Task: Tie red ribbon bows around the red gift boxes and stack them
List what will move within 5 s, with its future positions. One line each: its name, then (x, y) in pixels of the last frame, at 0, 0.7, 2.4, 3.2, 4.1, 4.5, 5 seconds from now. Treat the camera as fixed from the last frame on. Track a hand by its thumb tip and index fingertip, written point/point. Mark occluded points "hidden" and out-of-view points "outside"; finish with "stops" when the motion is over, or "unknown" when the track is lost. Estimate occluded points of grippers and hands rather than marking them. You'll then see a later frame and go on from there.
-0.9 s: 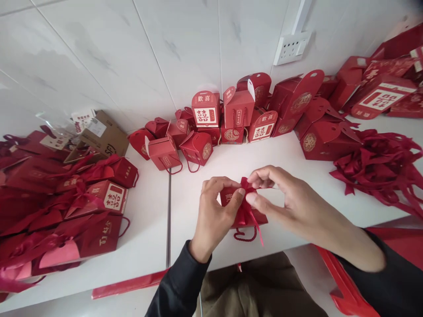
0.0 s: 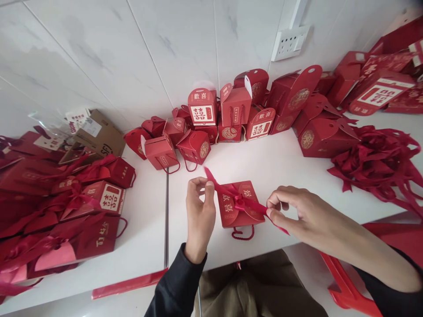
red gift box with gold characters and cord handle: (239, 204) (239, 207) (236, 212) (239, 214) (241, 215) (243, 216) (243, 218)
red satin ribbon bow: (239, 202) (239, 203) (235, 205) (238, 210) (238, 210) (240, 211) (245, 213)
left hand: (209, 181)/(208, 184) (235, 219)/(240, 219) (220, 209)/(212, 191) (219, 198)/(218, 203) (216, 205)/(212, 207) (211, 206)/(210, 213) (221, 204)/(222, 209)
right hand: (268, 206)/(272, 216) (232, 184)/(235, 190) (249, 231)/(248, 211) (254, 217)/(253, 221) (262, 206)/(252, 193) (263, 199)/(263, 207) (260, 214)/(266, 215)

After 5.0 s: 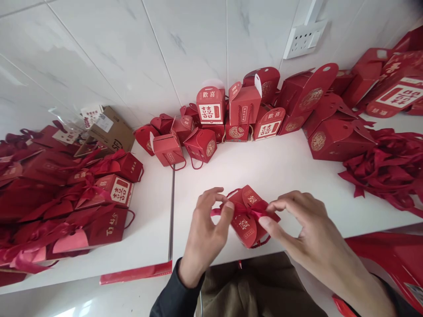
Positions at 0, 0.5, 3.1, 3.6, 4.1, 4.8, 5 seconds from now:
red gift box with plain rounded flaps and gold emblem: (337, 133) (337, 133) (337, 133) (320, 139) (207, 171) (202, 176) (212, 185)
long red satin ribbon: hidden hidden hidden hidden (347, 172) (334, 158) (299, 163)
right hand: (266, 213)/(272, 215) (270, 216)/(271, 225) (369, 162)/(365, 156) (312, 146)/(321, 134) (335, 171)/(332, 167) (328, 157)/(326, 161) (288, 159)/(285, 160)

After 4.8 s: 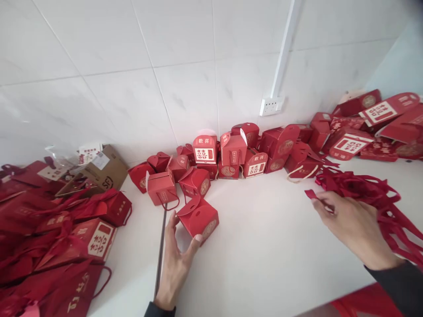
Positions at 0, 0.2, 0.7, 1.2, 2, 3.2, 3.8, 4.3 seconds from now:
red gift box with plain rounded flaps and gold emblem: (198, 219) (209, 232) (209, 232) (211, 233) (220, 253) (223, 275) (225, 278) (225, 283)
long red satin ribbon: (317, 199) (289, 206) (264, 268) (273, 258) (271, 272) (262, 301) (256, 302) (251, 312)
left hand: (197, 231)/(174, 211) (205, 254)/(175, 235) (238, 253)/(242, 252) (205, 233)/(200, 212) (218, 253)/(218, 233) (220, 265)/(224, 269) (221, 286)/(212, 253) (204, 277)/(201, 260)
right hand: (312, 199)/(312, 202) (278, 203)/(276, 202) (252, 271)/(246, 267) (245, 240)/(253, 259) (232, 235)/(240, 254) (234, 251)/(227, 241) (225, 256)/(226, 264) (221, 260)/(220, 271)

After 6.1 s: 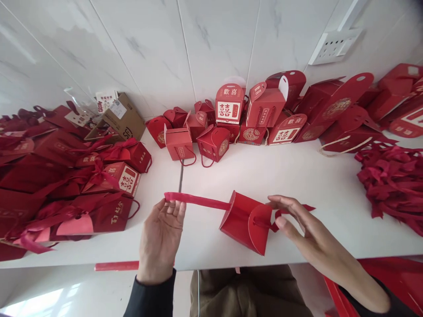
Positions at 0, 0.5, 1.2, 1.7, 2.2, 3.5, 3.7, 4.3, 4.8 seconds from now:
red gift box with plain rounded flaps and gold emblem: (247, 222) (249, 227) (246, 223) (245, 224) (249, 225) (249, 246) (256, 251) (263, 256) (251, 244)
long red satin ribbon: (221, 205) (257, 226) (258, 220) (256, 223) (269, 202) (276, 221) (279, 217) (247, 201) (250, 224)
left hand: (168, 202)/(165, 199) (217, 207)/(223, 209) (224, 204)/(224, 203) (211, 199)/(203, 203) (229, 184)/(230, 175) (233, 206)/(237, 200) (249, 207)/(252, 204) (269, 209)/(256, 239) (250, 214)/(254, 218)
right hand: (275, 215)/(268, 200) (275, 239)/(275, 237) (276, 221)/(273, 231) (292, 225)/(291, 231) (284, 207)/(275, 168) (299, 187)/(292, 183) (297, 183)/(292, 180) (253, 197)/(238, 174) (269, 222)/(274, 246)

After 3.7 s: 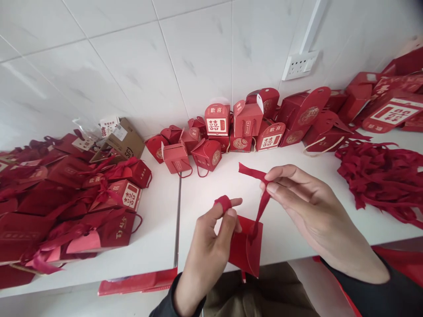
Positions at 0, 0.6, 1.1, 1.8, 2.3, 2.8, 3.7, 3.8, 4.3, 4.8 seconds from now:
long red satin ribbon: (259, 213) (232, 202) (238, 222) (236, 220) (237, 235) stops
left hand: (236, 207)/(241, 206) (250, 207)/(245, 235) (237, 214)/(242, 217) (230, 224)/(237, 209) (205, 236)/(210, 236) (214, 224)/(221, 225) (205, 223)/(191, 206) (206, 225)/(195, 206) (215, 227)/(211, 222) (219, 228)/(222, 233)
right hand: (266, 183)/(264, 181) (234, 197)/(223, 180) (250, 218)/(259, 239) (243, 212)/(246, 222) (280, 227)/(286, 235) (275, 228)/(283, 244) (267, 221)/(256, 212) (272, 220)/(258, 213) (271, 229)/(270, 235) (267, 231)/(260, 228)

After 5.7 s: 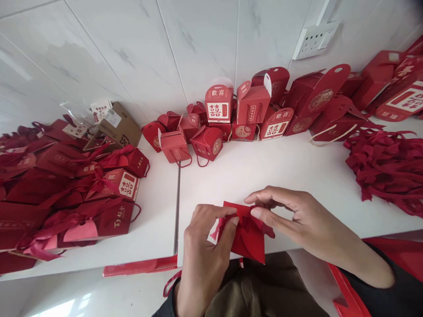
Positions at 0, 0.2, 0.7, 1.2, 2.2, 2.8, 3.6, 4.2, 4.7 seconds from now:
long red satin ribbon: (242, 224) (241, 217) (240, 219) (242, 223) (241, 224) (239, 227) (240, 226) (240, 217) (239, 214)
left hand: (231, 217)/(236, 213) (234, 217)/(229, 197) (228, 217)/(235, 214) (225, 214)/(221, 203) (224, 208)/(219, 193) (211, 232)/(216, 221) (227, 232)/(227, 220) (235, 217)/(234, 199) (233, 210)/(239, 219)
right hand: (250, 207)/(244, 207) (245, 213)/(235, 210) (250, 205)/(245, 214) (264, 206)/(257, 207) (276, 189)/(270, 201) (262, 187)/(260, 185) (254, 213)/(254, 215) (241, 215)/(241, 216) (251, 208)/(246, 211)

